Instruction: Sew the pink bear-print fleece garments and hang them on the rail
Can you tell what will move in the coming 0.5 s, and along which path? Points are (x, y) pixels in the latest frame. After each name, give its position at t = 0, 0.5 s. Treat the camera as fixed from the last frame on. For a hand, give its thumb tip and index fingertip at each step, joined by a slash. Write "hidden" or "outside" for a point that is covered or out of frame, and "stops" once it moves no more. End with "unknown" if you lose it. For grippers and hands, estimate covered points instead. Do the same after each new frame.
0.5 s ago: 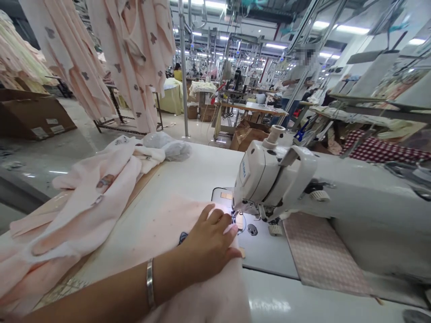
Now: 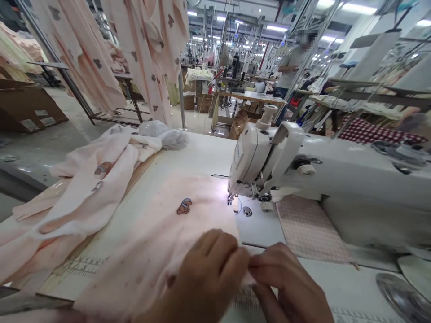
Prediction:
pink bear-print fleece garment: (165, 247) (176, 222)
left hand: (242, 267)/(247, 265) (233, 271)/(230, 256)
right hand: (253, 279)/(248, 286) (242, 256)/(232, 251)

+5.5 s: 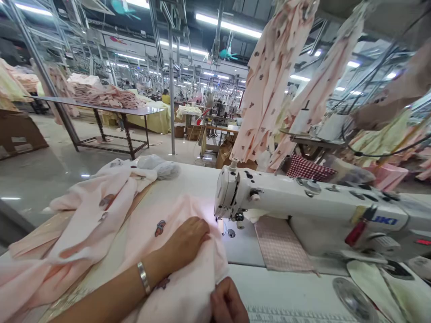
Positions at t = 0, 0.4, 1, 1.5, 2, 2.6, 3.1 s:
pink bear-print fleece garment: (176, 274) (170, 286) (170, 292) (165, 291) (169, 296) (157, 275) (166, 267)
left hand: (206, 235)/(207, 240) (214, 245)/(213, 246) (219, 259)/(217, 258) (213, 246)/(210, 247) (215, 248)/(215, 254) (210, 270)/(216, 260) (212, 240)/(216, 234)

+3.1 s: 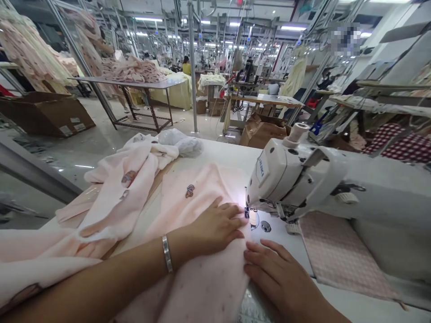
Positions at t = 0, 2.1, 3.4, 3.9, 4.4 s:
pink bear-print fleece garment: (189, 256) (146, 237) (157, 227) (160, 219) (181, 230)
left hand: (242, 234)/(247, 226) (214, 254)/(220, 247) (240, 264)/(239, 255) (241, 240)/(244, 230) (222, 224)/(228, 218)
right hand: (257, 274)/(244, 271) (250, 296)/(246, 283) (264, 227)/(266, 233) unknown

